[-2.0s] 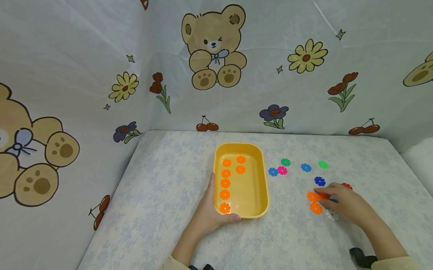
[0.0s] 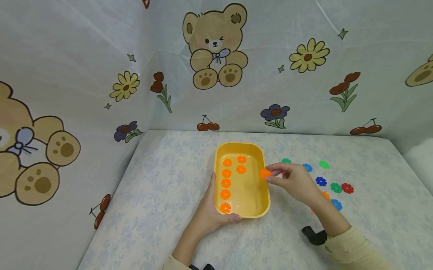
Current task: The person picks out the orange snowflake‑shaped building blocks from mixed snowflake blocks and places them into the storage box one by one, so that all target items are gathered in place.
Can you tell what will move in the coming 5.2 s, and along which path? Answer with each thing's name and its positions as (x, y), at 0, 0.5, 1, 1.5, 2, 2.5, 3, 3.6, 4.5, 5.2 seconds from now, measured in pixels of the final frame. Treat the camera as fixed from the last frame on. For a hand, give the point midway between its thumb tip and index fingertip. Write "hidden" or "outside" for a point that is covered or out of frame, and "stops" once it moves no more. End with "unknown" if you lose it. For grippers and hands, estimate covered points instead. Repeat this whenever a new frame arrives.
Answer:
orange snowflake block: (265, 174) (241, 179) stops
orange snowflake block: (326, 196) (326, 196) (326, 196) (326, 196) (326, 196) (324, 196) (325, 197) (305, 184) (242, 191) (241, 193)
right hand: (268, 177) (242, 182) (246, 186) (266, 177) (321, 195) (326, 201) (327, 200) (306, 186) (241, 197) (246, 199)

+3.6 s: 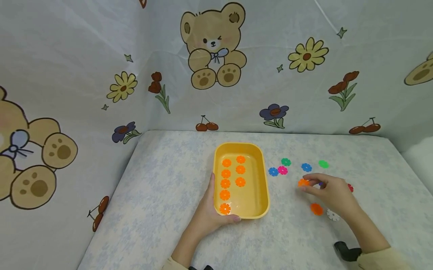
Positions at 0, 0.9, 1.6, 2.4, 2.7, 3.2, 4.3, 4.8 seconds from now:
orange snowflake block: (304, 184) (241, 192) stops
orange snowflake block: (317, 209) (317, 209) (317, 209) (317, 209) (317, 208) (317, 209) (296, 193) (250, 197)
right hand: (305, 186) (240, 197) (245, 199) (313, 204) (318, 212) (317, 212) (297, 195) (252, 201)

